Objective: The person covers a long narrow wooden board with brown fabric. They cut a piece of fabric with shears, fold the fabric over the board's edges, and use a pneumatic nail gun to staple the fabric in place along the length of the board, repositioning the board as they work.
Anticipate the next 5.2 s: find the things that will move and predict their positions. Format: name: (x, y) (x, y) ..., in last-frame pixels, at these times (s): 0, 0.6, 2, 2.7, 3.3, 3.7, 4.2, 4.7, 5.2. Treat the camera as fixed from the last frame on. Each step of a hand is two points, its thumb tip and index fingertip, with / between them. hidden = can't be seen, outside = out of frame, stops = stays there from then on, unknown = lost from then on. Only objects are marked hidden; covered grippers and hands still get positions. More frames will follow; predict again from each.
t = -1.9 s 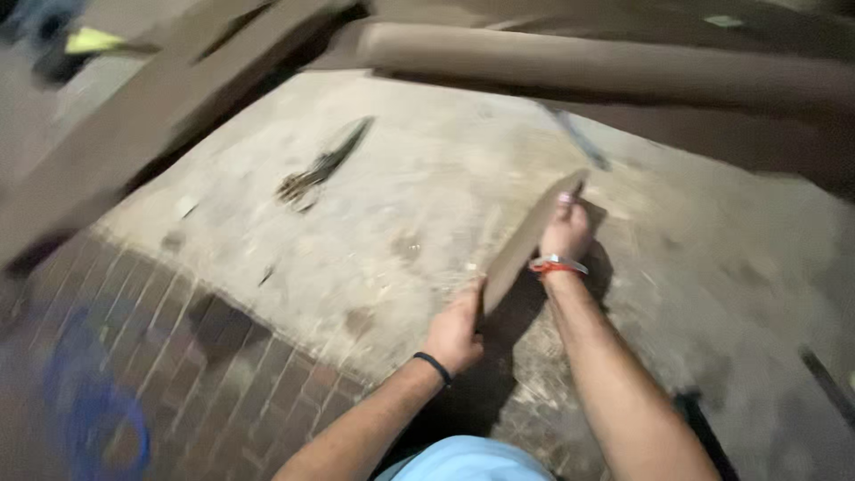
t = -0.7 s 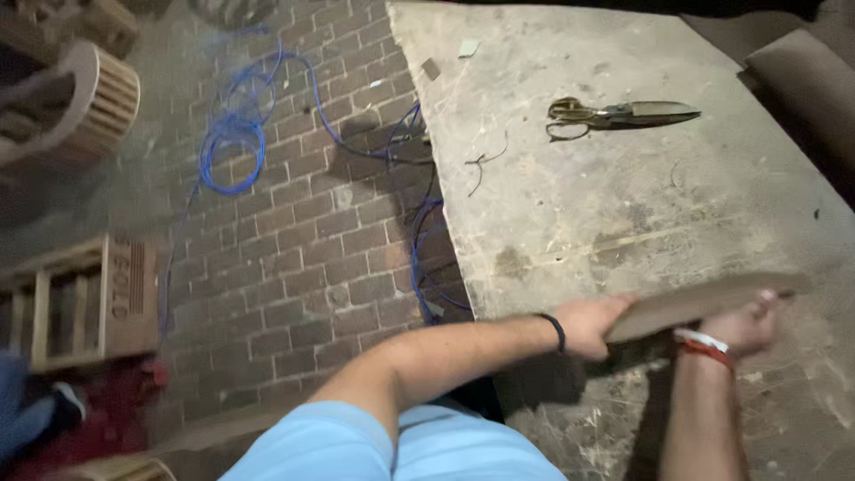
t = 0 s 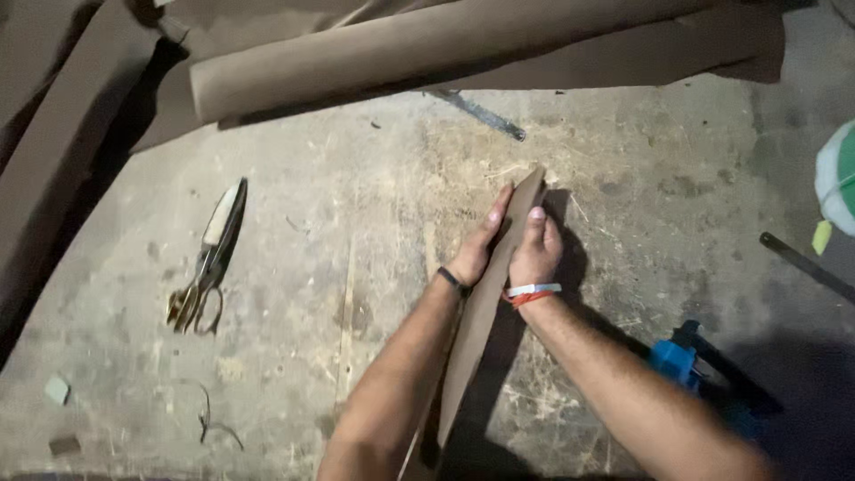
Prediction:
long board covered in brown fabric: (472, 327) (480, 320) (463, 329) (468, 335) (467, 337) (468, 338) (506, 304) (527, 303) (525, 302)
blue pneumatic staple gun: (701, 381) (701, 381) (669, 222) (642, 245) (623, 253) (623, 250) (680, 279) stops
left hand: (498, 212)/(510, 184) (524, 246)/(514, 191) (508, 247)/(516, 190) (512, 251)/(520, 190) (506, 254)/(517, 194) (509, 250)/(520, 190) (545, 231)/(550, 203) (560, 263)/(554, 216) (554, 252)/(558, 192)
right hand: (536, 210)/(517, 210) (532, 232)/(520, 231) (582, 240)/(597, 231) (577, 263)/(592, 255) (574, 273)/(589, 268) (588, 269)/(599, 244) (524, 313)/(548, 260) (531, 313)/(549, 287) (614, 308)/(644, 281)

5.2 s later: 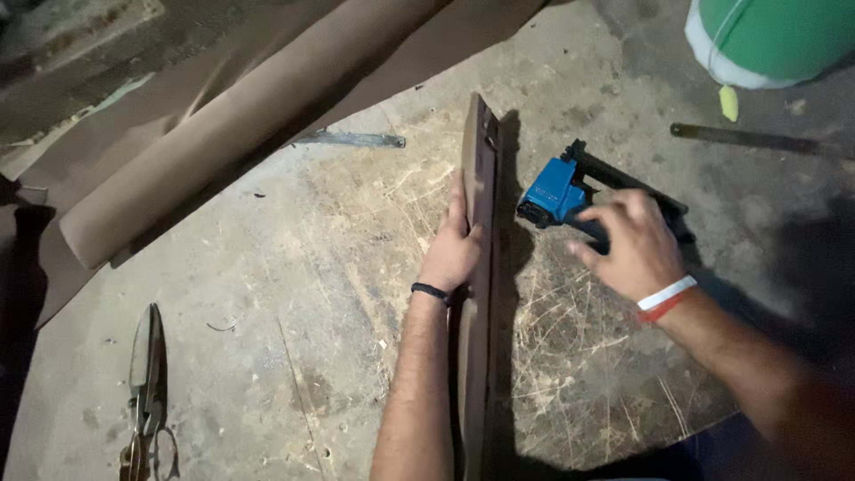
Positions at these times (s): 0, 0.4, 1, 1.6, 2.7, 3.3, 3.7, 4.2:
long board covered in brown fabric: (476, 294) (476, 290) (478, 288) (477, 292) (473, 271) stops
blue pneumatic staple gun: (588, 198) (593, 166) (545, 149) (551, 185) (599, 213) (599, 213) (592, 206) (559, 178)
left hand: (481, 230)/(455, 171) (483, 227)/(467, 165) (484, 231)/(465, 167) (489, 229)/(467, 166) (448, 215)/(449, 180) (478, 226)/(457, 184) (483, 241)/(459, 178) (476, 240)/(454, 178)
right hand: (566, 258)/(580, 218) (606, 210)/(610, 174) (551, 193)/(570, 177) (554, 225)/(571, 212) (485, 217)/(485, 231) (494, 213)/(477, 230) (558, 250)/(587, 191) (554, 217)/(564, 197)

